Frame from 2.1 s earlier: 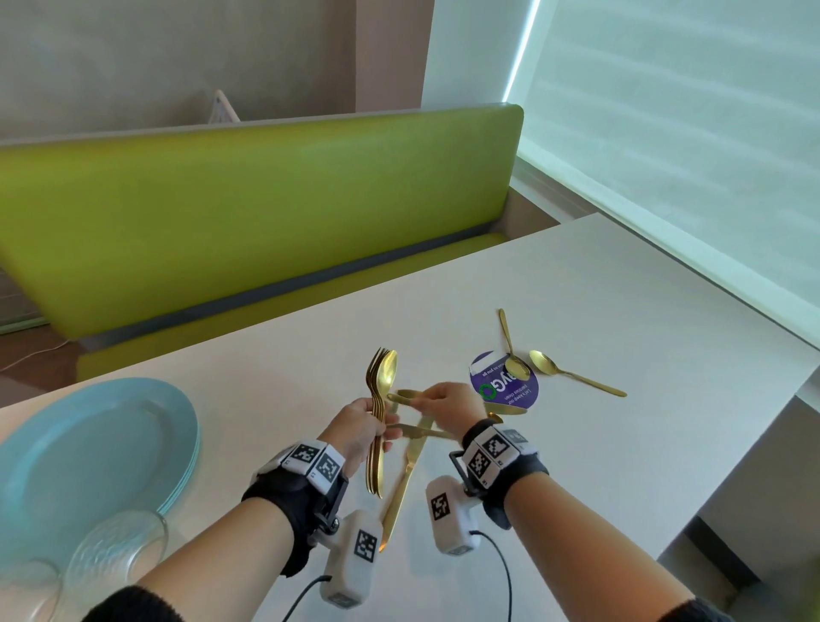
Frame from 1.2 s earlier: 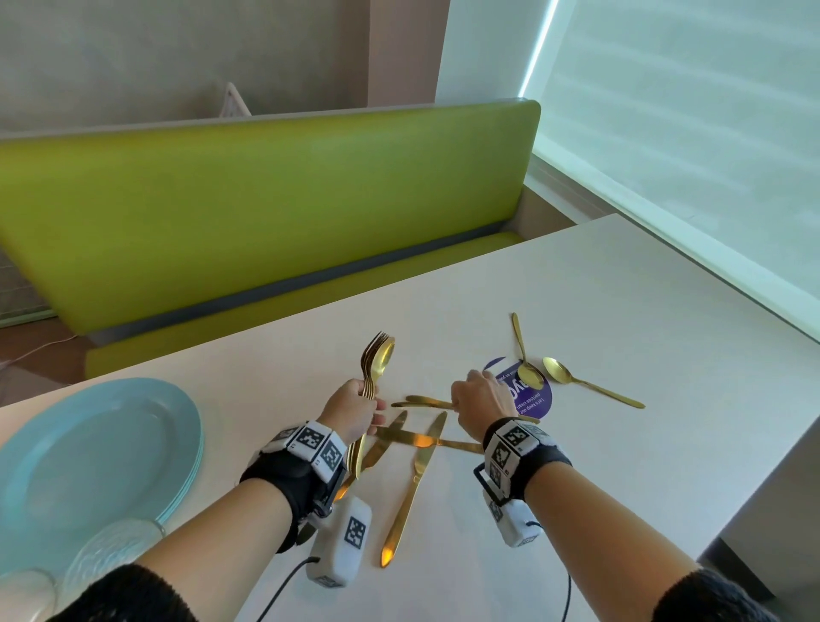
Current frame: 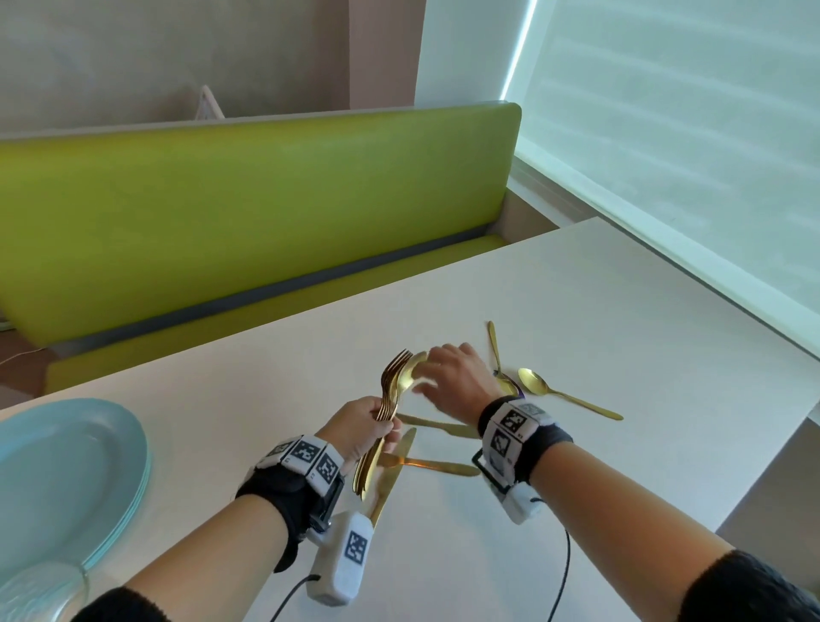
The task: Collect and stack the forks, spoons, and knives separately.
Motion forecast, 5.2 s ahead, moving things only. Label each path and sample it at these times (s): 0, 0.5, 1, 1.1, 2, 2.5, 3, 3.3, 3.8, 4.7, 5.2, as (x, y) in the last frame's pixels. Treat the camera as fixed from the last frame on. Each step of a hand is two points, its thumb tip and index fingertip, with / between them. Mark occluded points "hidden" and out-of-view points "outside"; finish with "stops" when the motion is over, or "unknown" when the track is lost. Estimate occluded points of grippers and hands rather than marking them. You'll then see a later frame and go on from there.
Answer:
bunch of gold forks and spoons: (382, 421) (368, 397) (368, 403) (368, 403) (411, 432) (429, 430) (431, 416) (432, 415) (435, 430) outside outside
gold spoon: (497, 360) (494, 347) (481, 350) (475, 350) hidden hidden hidden hidden hidden hidden hidden
gold spoon: (568, 398) (568, 398) (568, 398) (568, 398) (568, 398) (568, 398) (556, 390) (557, 399) (478, 416) hidden hidden
left hand: (387, 426)/(398, 417) (378, 383)/(380, 389) (377, 400)/(383, 391) (378, 401)/(384, 392) (419, 439)/(432, 428) (443, 444)/(450, 424) (444, 407)/(447, 407) (444, 409)/(447, 405) (450, 423)/(448, 417) outside outside
right hand: (415, 399)/(412, 384) (500, 356)/(504, 362) (499, 362)/(500, 365) (490, 362)/(492, 364) (438, 434)/(448, 432) (449, 432)/(446, 425) (571, 390)/(564, 388) (575, 399)/(563, 402) (467, 413)/(475, 420) outside outside

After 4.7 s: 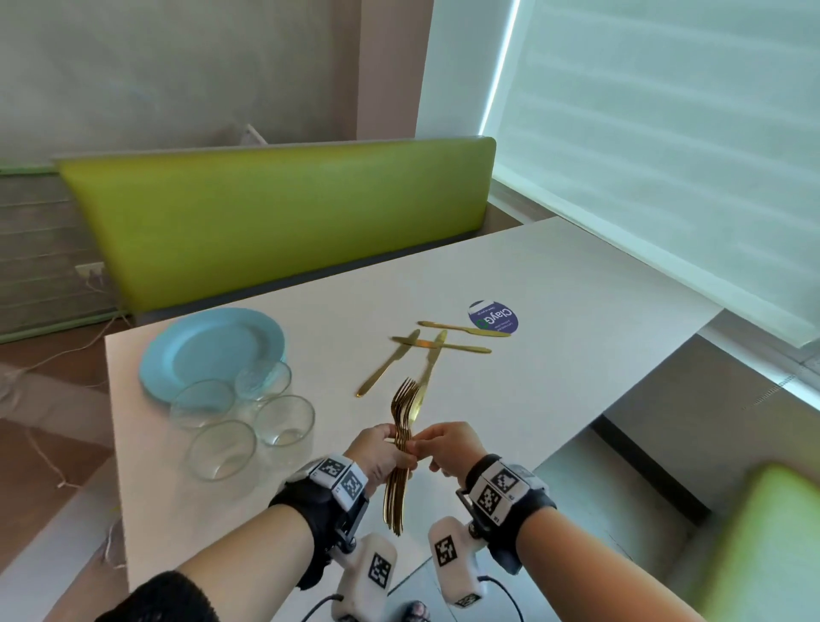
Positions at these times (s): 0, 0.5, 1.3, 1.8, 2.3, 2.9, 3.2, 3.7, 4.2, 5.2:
bunch of gold forks and spoons: (400, 454) (305, 513) (266, 526) (279, 516) hidden hidden hidden hidden hidden hidden
gold knife: (441, 345) (441, 345) (441, 345) (441, 345) (441, 345) (448, 349) (442, 353) (434, 331) (395, 322) (390, 324)
left hand: (413, 468)/(414, 442) (295, 544)/(300, 521) (252, 541)/(254, 517) (276, 520)/(266, 503) (398, 398)/(392, 395) (420, 322)/(419, 324) (418, 321)/(413, 324) (432, 315)/(433, 326) (396, 319)/(407, 324) (396, 315)/(404, 322)
right hand: (406, 444)/(412, 449) (375, 488)/(382, 488) (387, 497)/(394, 497) (385, 474)/(395, 472) (443, 402)/(450, 402) (463, 345)/(457, 344) (458, 342)/(454, 347) (447, 329)/(446, 339) (462, 317)/(448, 319) (461, 321)/(463, 325)

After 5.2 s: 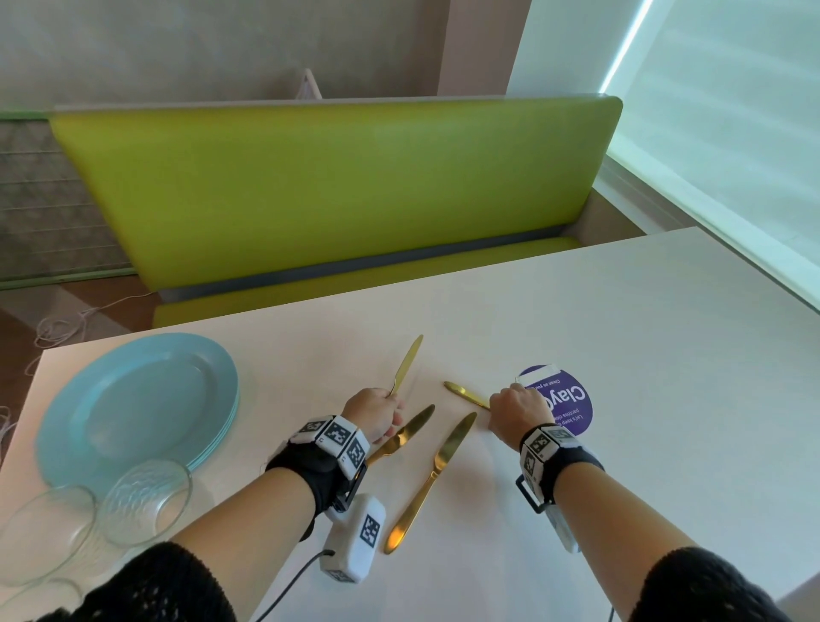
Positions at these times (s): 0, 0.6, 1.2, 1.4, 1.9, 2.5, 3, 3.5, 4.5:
gold knife: (392, 391) (385, 361) (408, 414) (408, 419) (391, 408) (386, 412) (397, 418) (367, 400) (354, 410)
gold knife: (492, 407) (460, 387) (424, 403) (418, 412) (399, 407) (393, 413) (401, 420) (374, 402) (360, 412)
gold knife: (430, 480) (430, 480) (430, 480) (430, 480) (429, 483) (465, 469) (413, 431) (371, 405) (357, 414)
gold knife: (388, 446) (388, 446) (388, 446) (388, 446) (388, 446) (388, 446) (388, 446) (388, 446) (403, 454)
left hand: (395, 391)/(406, 403) (377, 373)/(392, 375) (406, 435)/(419, 434) (406, 439)/(420, 438) (394, 411)/(403, 431) (386, 428)/(399, 431) (405, 444)/(414, 444) (361, 423)/(380, 417) (354, 425)/(372, 419)
right hand: (498, 405)/(503, 405) (470, 400)/(474, 399) (437, 440)/(438, 440) (440, 451)/(431, 445) (414, 478)/(441, 474) (458, 470)/(467, 476) (408, 428)/(411, 447) (376, 424)/(384, 441) (391, 460)/(400, 461)

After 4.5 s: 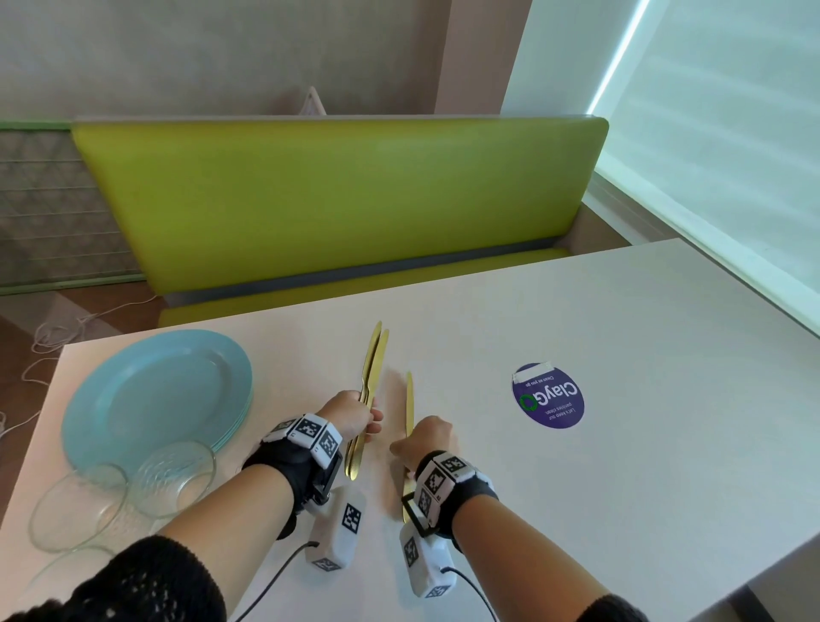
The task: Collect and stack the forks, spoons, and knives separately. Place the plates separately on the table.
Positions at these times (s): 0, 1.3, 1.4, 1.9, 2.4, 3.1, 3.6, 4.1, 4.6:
gold knife: (364, 399) outside outside outside outside outside stops
gold knife: (369, 401) outside outside outside outside outside stops
gold knife: (366, 403) outside outside outside outside outside stops
gold knife: (409, 442) outside outside outside outside outside stops
light blue plate: (156, 399) (156, 399) (156, 399) (156, 399) (156, 399) (156, 399) (156, 399) (164, 404) (172, 350)
left hand: (363, 415)/(380, 409) outside outside outside outside outside (89, 373)/(93, 363) (88, 418)/(84, 414) (88, 356)/(96, 339)
right hand: (398, 447)/(407, 447) outside outside outside outside outside (277, 440)/(295, 443) (235, 413)/(263, 388) (245, 369)/(268, 332)

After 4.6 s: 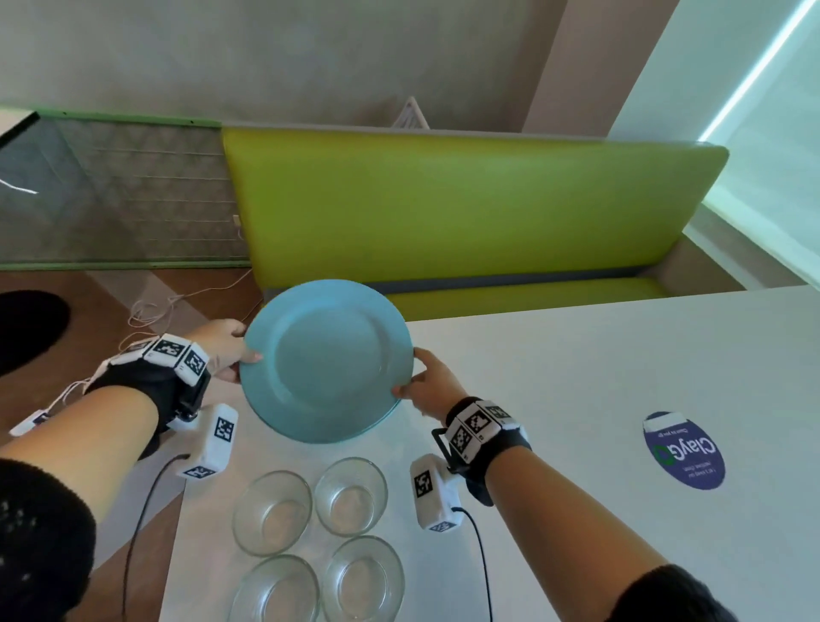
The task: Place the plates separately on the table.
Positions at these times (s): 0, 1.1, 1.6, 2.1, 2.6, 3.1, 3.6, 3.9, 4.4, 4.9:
light blue plate: (327, 360) (675, 605) outside outside outside outside stops
light blue plate: hidden (543, 540) (455, 439) (454, 463) (464, 482) (542, 520) (728, 572) outside outside outside
light blue plate: hidden hidden hidden hidden hidden hidden hidden (698, 484) (665, 410) (674, 417)
left hand: (258, 358)/(258, 341) (484, 490)/(484, 501) (386, 420)/(371, 416) (386, 445)/(381, 434) (394, 460)/(389, 446) (455, 484)/(456, 469) (640, 479)/(630, 490) (644, 419)/(629, 419) (616, 365)/(588, 368) (628, 376)/(603, 380)
right hand: (393, 387)/(408, 350) outside outside outside outside outside outside outside outside outside

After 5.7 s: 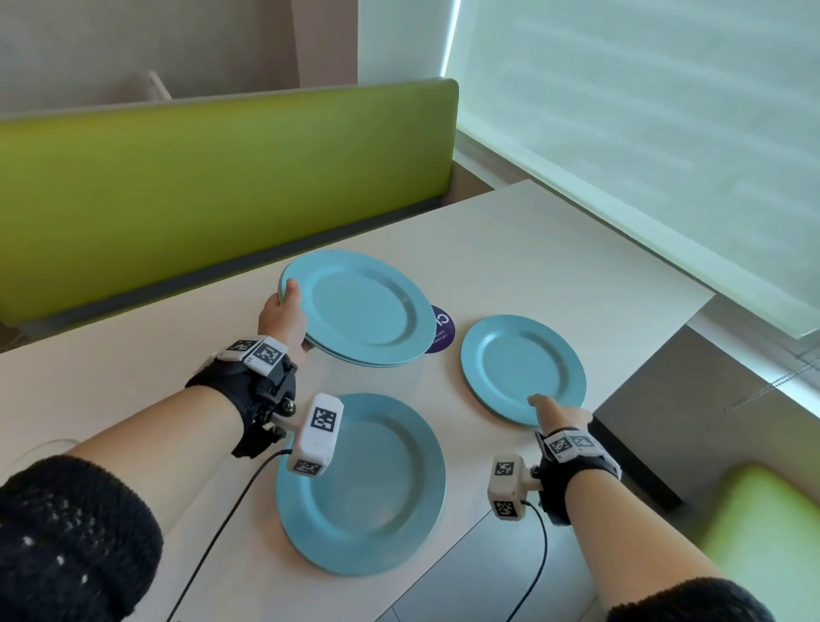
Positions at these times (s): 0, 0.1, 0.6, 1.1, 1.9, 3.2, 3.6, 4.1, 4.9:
light blue plate: (357, 307) (353, 305) (334, 323) (318, 316) (296, 336) (275, 329) stops
light blue plate: hidden hidden hidden (255, 315) (126, 296) (189, 294) (277, 281) (409, 267) (423, 262)
left hand: (291, 279)/(300, 290) (283, 277)/(293, 289) (219, 285)/(251, 311) (177, 294)/(202, 305) (5, 305)/(31, 308) (93, 294)/(116, 298) (198, 268)/(218, 278) (252, 263)/(262, 278) (267, 271)/(279, 281)
right hand: (531, 403)/(571, 420) (526, 416)/(562, 426) (389, 332)/(390, 333) (371, 323)/(372, 319) (321, 344)/(321, 346) (310, 299)/(311, 318) (338, 290)/(332, 292) (440, 286)/(443, 289) (436, 270)/(442, 287)

